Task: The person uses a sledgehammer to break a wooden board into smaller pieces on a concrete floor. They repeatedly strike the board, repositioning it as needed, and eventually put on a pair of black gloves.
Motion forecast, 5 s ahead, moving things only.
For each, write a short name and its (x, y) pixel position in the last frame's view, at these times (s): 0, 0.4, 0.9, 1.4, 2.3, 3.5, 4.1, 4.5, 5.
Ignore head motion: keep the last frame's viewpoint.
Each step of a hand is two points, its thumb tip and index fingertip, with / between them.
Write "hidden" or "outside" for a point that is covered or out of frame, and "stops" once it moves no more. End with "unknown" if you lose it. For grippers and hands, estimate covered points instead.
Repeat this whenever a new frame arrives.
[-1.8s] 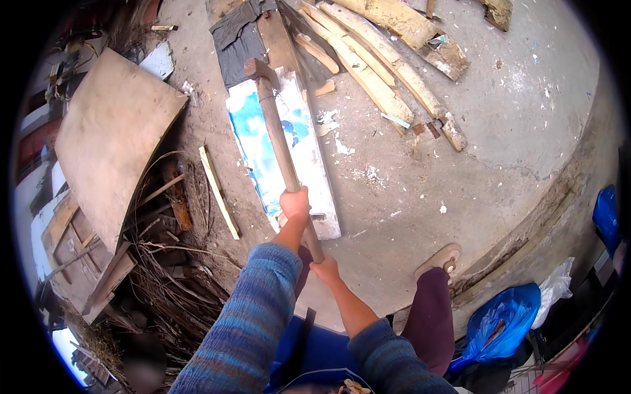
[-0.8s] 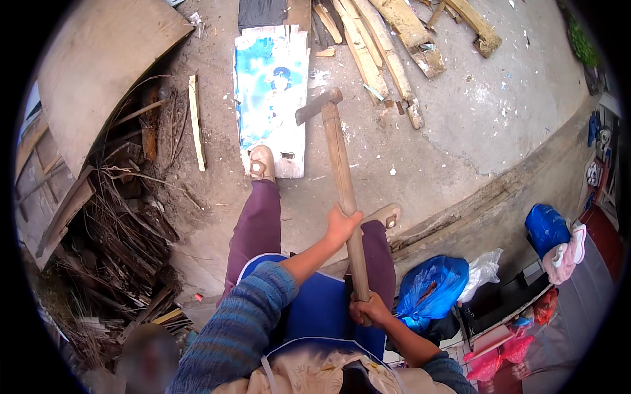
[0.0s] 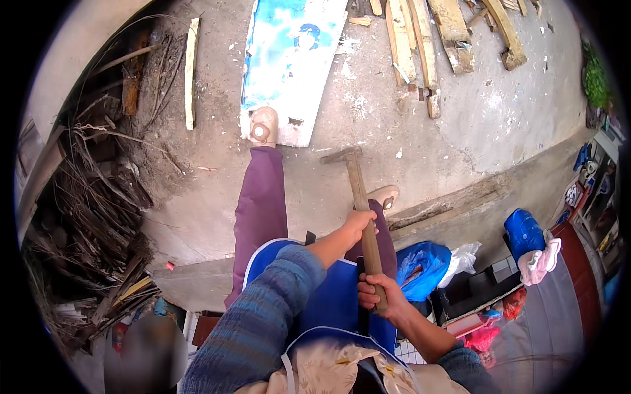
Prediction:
long-handled sledgehammer: (361, 202) (356, 200) (296, 131) (280, 133) (315, 209) (306, 121) hidden (312, 62) (291, 55)
left hand: (375, 214)/(373, 215) (369, 208)/(369, 212) (319, 175)/(317, 179) (291, 163)/(288, 164) (342, 261)/(338, 257) (324, 199)/(322, 200) unknown
right hand: (368, 270)/(371, 277) (359, 286)/(357, 284) (311, 279)/(328, 264) (274, 255)/(285, 245) (320, 345)/(323, 332) (303, 263)/(316, 255) unknown

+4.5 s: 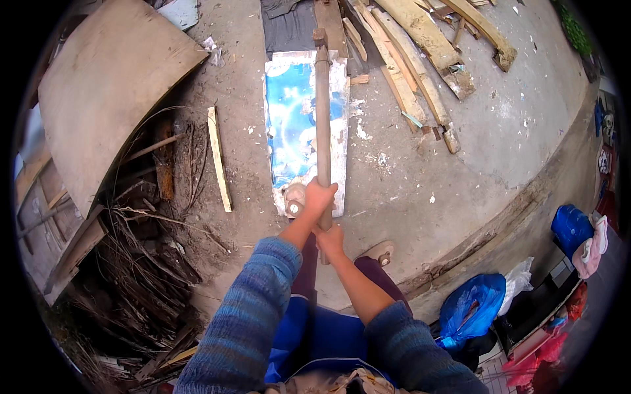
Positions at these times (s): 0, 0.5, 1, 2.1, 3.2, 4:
long-handled sledgehammer: (323, 133) (303, 129) (342, 120) outside (303, 131) (387, 106)
left hand: (335, 180)/(328, 181) (321, 162)/(317, 167) (363, 151)/(360, 153) unknown
right hand: (312, 226)/(318, 232) (315, 230)/(315, 230) (369, 221)/(373, 223) unknown

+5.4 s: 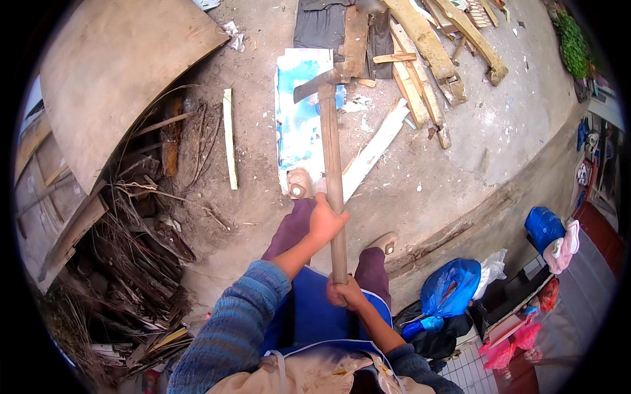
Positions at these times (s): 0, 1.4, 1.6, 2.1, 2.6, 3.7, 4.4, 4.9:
long-handled sledgehammer: (332, 167) (312, 214) (295, 199) (309, 202) (306, 192) outside (296, 112) (347, 115)
left hand: (346, 212)/(327, 200) (329, 237)/(327, 237) (307, 210)/(306, 214) (328, 228)/(327, 234) (326, 229)/(326, 235) outside (311, 146)/(308, 149) (365, 124)/(364, 127)
right hand: (332, 288)/(332, 283) (321, 312)/(319, 311) (275, 269)/(277, 270) (329, 288)/(336, 280) (324, 284)/(331, 278) outside (297, 203)/(300, 205) (378, 178)/(380, 178)

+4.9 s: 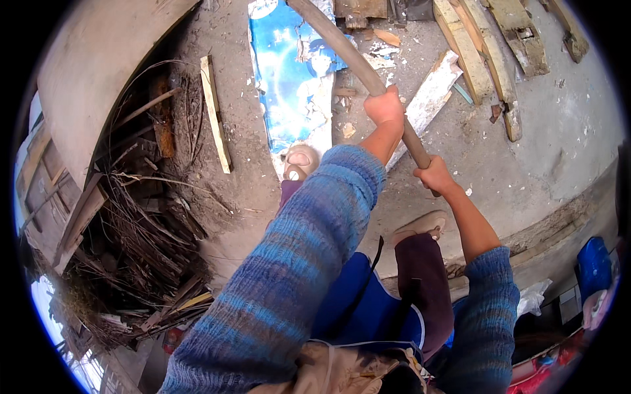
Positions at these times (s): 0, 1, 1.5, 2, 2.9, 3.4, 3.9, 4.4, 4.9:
long-handled sledgehammer: (367, 77) (320, 72) (316, 70) (301, 98) hidden (312, 125) (305, 104) (344, 98) (328, 110)
left hand: (394, 91)/(392, 97) (355, 111)/(352, 115) (350, 94)/(348, 100) (309, 162)/(296, 152) unknown
right hand: (412, 175)/(416, 175) (365, 178)/(368, 175) (356, 200)/(361, 188) (277, 262)/(283, 264) unknown

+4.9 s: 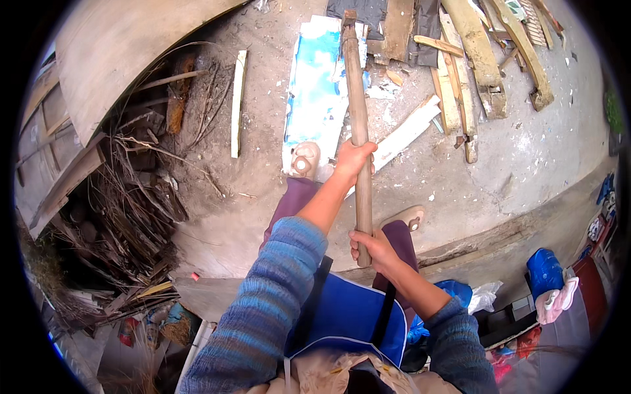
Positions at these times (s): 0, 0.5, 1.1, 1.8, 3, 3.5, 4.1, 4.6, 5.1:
long-handled sledgehammer: (359, 123) (329, 160) (233, 165) (300, 151) (308, 168) (314, 165) (294, 162) (292, 168) (294, 146)
left hand: (376, 147)/(371, 148) (339, 201)/(338, 197) (302, 272)/(297, 270) (305, 190)/(299, 188) (275, 181)/(291, 181) (304, 171)/(319, 188) (301, 192)/(298, 197) (303, 215)/(301, 217) (306, 212)/(304, 216)
right hand: (352, 233)/(355, 238) (304, 283)/(308, 281) (299, 270)/(308, 264) (279, 242)/(286, 235) (285, 255)/(292, 250) (287, 263)/(296, 254) (271, 254)/(281, 250) (285, 266)/(291, 261) (286, 254)/(294, 249)

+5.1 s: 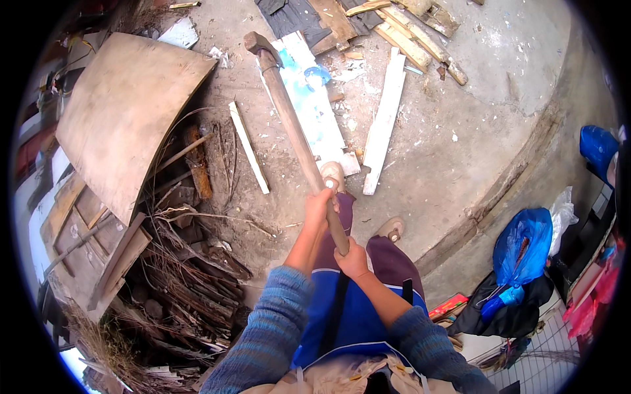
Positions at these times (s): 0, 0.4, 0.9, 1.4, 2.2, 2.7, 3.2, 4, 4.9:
long-handled sledgehammer: (296, 138) (175, 45) (321, 132) (313, 140) (351, 104) (309, 104) (276, 83) (315, 138) (375, 156)
right hand: (337, 245)/(343, 238) (171, 66)/(179, 54) (345, 226)/(351, 231) (346, 223)/(352, 223) (449, 133)/(447, 125) (363, 210)/(368, 201) (315, 172)/(320, 170) (380, 201)/(382, 198) (425, 267)/(436, 254)

